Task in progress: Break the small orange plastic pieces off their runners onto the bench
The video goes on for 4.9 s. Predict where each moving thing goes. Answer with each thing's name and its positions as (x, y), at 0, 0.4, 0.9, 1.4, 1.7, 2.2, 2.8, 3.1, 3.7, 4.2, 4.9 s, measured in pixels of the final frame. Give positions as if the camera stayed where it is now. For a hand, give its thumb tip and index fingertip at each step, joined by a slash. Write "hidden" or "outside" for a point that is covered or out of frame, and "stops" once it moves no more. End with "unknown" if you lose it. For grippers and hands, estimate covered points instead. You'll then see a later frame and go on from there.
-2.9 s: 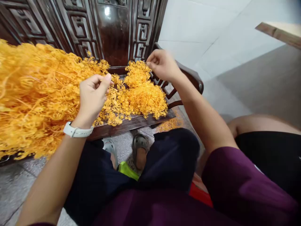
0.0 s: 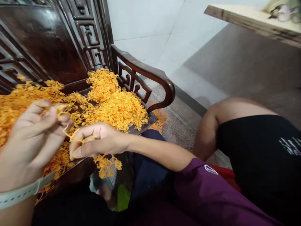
orange plastic branched runner: (82, 139) (67, 161) (106, 140) (92, 130) (87, 130) (85, 130) (63, 143) (66, 133) (70, 125) (73, 122) (73, 124)
left hand: (67, 117)/(48, 109) (101, 99)/(102, 97) (89, 107)/(104, 118) (107, 122)/(101, 120) (97, 120)/(90, 114) unknown
right hand: (72, 170)/(71, 155) (50, 191)/(56, 181) (89, 114)/(92, 113) (93, 111)/(92, 109) (92, 117)/(93, 113) (84, 124)/(86, 117) (72, 135)/(82, 120) (83, 114)/(86, 106) (86, 115)/(90, 111) (71, 119)/(84, 128) (73, 117)/(85, 126)

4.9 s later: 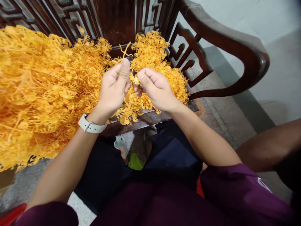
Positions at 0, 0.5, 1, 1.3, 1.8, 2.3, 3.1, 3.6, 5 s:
orange plastic branched runner: (129, 78) (130, 101) (123, 92) (125, 89) (132, 85) (139, 93) (114, 70) (121, 74) (121, 82)
left hand: (127, 60)/(127, 78) (122, 51)/(121, 78) (114, 58)/(119, 68) (119, 54)/(121, 67) (145, 90)/(131, 82) (152, 97)/(139, 105) (124, 66)/(117, 71) (130, 69)/(126, 62) (123, 65)/(126, 62)
right hand: (135, 69)/(138, 84) (146, 69)/(147, 82) (160, 67)/(159, 68) (145, 73)/(142, 79) (139, 74)/(142, 78) (153, 81)/(151, 86) (163, 62)/(165, 64) (137, 78)/(139, 75) (153, 78)/(150, 61)

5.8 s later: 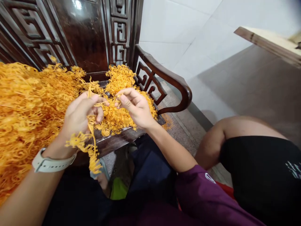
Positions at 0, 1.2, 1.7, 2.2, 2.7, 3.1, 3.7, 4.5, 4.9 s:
orange plastic branched runner: (92, 119) (91, 115) (89, 111) (96, 107) (97, 110) (98, 119) (103, 120) (100, 109) (102, 110)
left hand: (101, 96)/(99, 103) (104, 96)/(91, 103) (105, 97)/(87, 104) (113, 102)/(95, 105) (116, 106)/(97, 105) (116, 115)/(99, 110) (116, 117)/(98, 112) (116, 106)/(98, 101) (117, 114)/(100, 104)
right hand: (119, 98)/(117, 97) (127, 89)/(127, 95) (119, 99)/(118, 99) (123, 92)/(125, 96) (116, 104)/(117, 107) (118, 106)/(119, 114) (127, 107)/(127, 116) (113, 110)/(117, 109) (119, 107)/(122, 109)

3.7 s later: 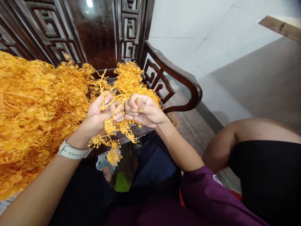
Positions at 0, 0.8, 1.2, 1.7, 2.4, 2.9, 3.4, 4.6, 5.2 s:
orange plastic branched runner: (112, 113) (109, 104) (111, 104) (114, 105) (107, 106) (109, 105) (109, 106) (106, 99) (101, 104)
left hand: (124, 110)/(107, 106) (124, 100)/(107, 96) (125, 108)/(109, 99) (127, 106)/(111, 101) (127, 103)/(106, 100) (127, 103)/(108, 101) (129, 107)/(111, 101) (121, 102)/(107, 96) (98, 79)/(95, 90)
right hand: (136, 102)/(135, 111) (121, 104)/(125, 104) (127, 102)/(129, 104) (126, 98)/(130, 104) (128, 106)/(129, 104) (123, 110)/(125, 111) (123, 107)/(125, 111) (129, 97)/(131, 92) (131, 87)/(133, 94)

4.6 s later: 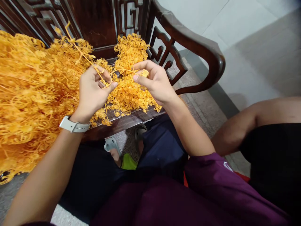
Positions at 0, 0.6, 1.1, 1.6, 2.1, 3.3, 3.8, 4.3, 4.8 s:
orange plastic branched runner: (104, 78) (98, 83) (108, 84) (101, 109) (100, 100) (83, 92) (85, 67) (85, 59) hidden
left hand: (122, 82)/(106, 75) (88, 48)/(89, 67) (131, 79)/(111, 89) (100, 61)/(92, 83) (84, 49)/(81, 77) (51, 37)/(46, 57) (72, 24)/(52, 20) (84, 24)/(63, 14) unknown
right hand: (131, 74)/(133, 69) (132, 59)/(136, 70) (138, 42)/(139, 66) unknown

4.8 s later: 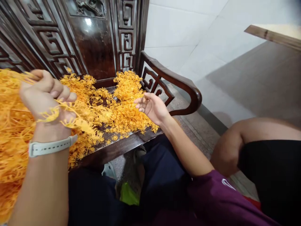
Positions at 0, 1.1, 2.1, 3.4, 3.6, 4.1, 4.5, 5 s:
orange plastic branched runner: hidden (116, 98) (114, 110) (106, 104) (110, 106) (111, 101) (119, 96) (119, 109)
right hand: (142, 94)/(144, 103) (134, 102)/(138, 101) (129, 110)/(132, 120) (123, 113)/(122, 112) (120, 114)/(122, 116) (135, 96)/(134, 100) (148, 87)/(147, 90) (129, 107)/(128, 99)

